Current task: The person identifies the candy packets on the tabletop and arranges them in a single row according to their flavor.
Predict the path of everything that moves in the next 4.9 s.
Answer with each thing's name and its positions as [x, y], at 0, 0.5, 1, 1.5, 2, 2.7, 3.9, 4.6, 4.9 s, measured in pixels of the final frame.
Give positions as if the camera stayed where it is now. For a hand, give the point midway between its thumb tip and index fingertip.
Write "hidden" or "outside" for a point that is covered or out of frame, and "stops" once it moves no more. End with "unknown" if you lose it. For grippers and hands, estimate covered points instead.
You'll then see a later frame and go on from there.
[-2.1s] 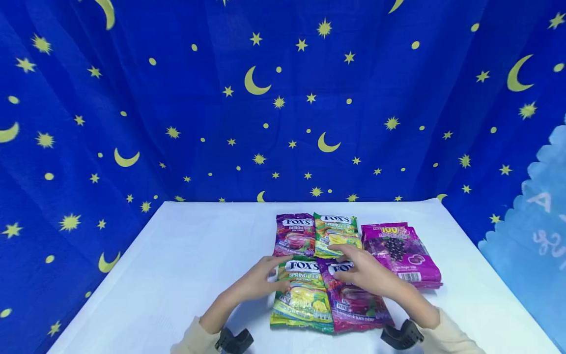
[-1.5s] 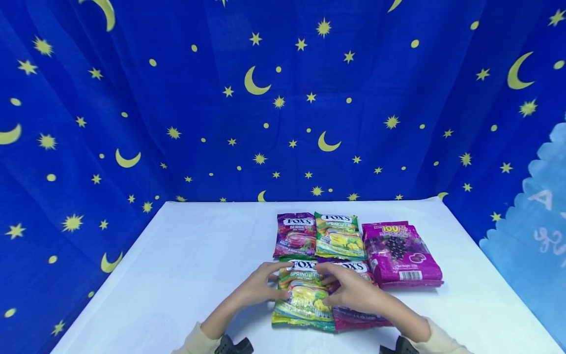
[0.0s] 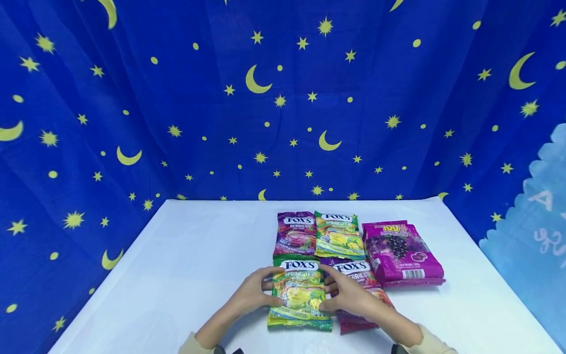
green Fox's Spring Tea candy packet: [300, 294] [295, 294] [289, 293] [270, 270] [246, 255] [222, 248] [212, 250] stops
left hand: [282, 287] [278, 293] [272, 287] [254, 266] [229, 251] [205, 243] [197, 244] stops
right hand: [317, 287] [313, 292] [306, 290] [288, 268] [262, 253] [237, 246] [226, 248] stops

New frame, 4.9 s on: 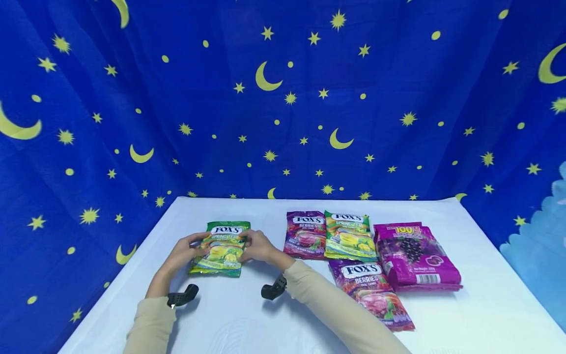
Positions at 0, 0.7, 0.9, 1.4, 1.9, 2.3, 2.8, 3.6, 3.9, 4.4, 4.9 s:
left hand: [208, 241] [221, 230] [244, 232] [281, 233] [307, 232] [322, 230] [329, 231] [326, 235] [326, 235] [323, 233] [319, 234]
right hand: [236, 249] [254, 243] [263, 239] [298, 230] [336, 225] [350, 228] [353, 232] [357, 231] [359, 232] [359, 226] [353, 231]

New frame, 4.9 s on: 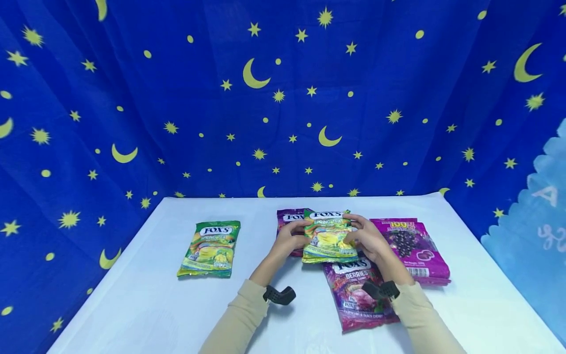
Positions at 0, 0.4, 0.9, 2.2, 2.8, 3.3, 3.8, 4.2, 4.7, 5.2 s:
green Fox's Spring Tea candy packet: [329, 236] [323, 241] [319, 244] [285, 251] [265, 247] [253, 248] [246, 248] stops
left hand: [309, 232] [304, 235] [300, 238] [266, 245] [247, 241] [235, 242] [229, 245] [225, 244] stops
right hand: [342, 227] [337, 232] [334, 237] [299, 244] [279, 241] [266, 240] [262, 242] [257, 242] stops

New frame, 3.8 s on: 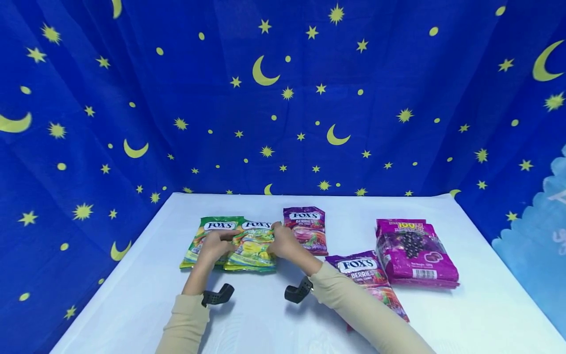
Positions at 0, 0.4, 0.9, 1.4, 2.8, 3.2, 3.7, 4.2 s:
left hand: [236, 241] [231, 240] [231, 241] [229, 242] [278, 228] [290, 226] stops
right hand: [268, 239] [263, 239] [263, 243] [263, 241] [310, 224] [318, 227] stops

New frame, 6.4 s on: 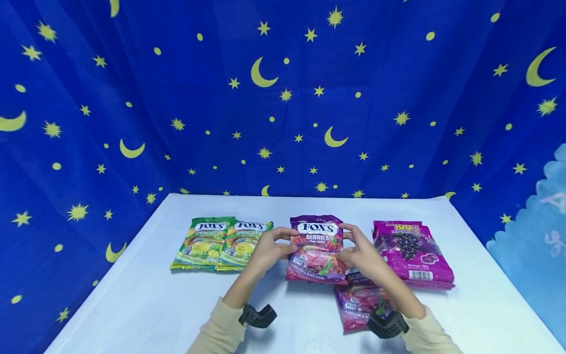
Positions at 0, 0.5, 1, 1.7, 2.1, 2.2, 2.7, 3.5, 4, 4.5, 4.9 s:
purple Fox's Berries candy packet: [317, 250] [315, 249] [315, 250] [300, 249] [292, 246] [290, 246] [285, 246] stops
left hand: [296, 241] [294, 240] [293, 241] [280, 239] [272, 238] [271, 238] [266, 237] [266, 241] [266, 242] [266, 242] [270, 239]
right hand: [336, 239] [337, 239] [337, 239] [320, 240] [309, 237] [308, 237] [303, 237] [302, 242] [301, 244] [302, 242] [315, 239]

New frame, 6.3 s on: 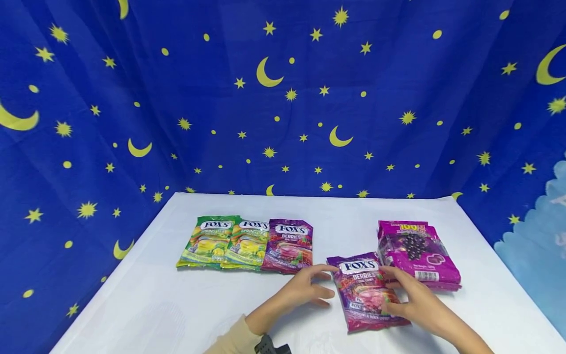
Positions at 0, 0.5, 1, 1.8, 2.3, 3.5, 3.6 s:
purple Fox's Berries candy packet: [366, 291] [365, 291] [362, 291] [356, 295] [354, 295] [339, 269] [339, 266]
left hand: [334, 283] [337, 287] [338, 289] [335, 290] [333, 290] [319, 263] [318, 259]
right hand: [377, 287] [376, 280] [377, 283] [373, 286] [368, 283] [355, 259] [354, 256]

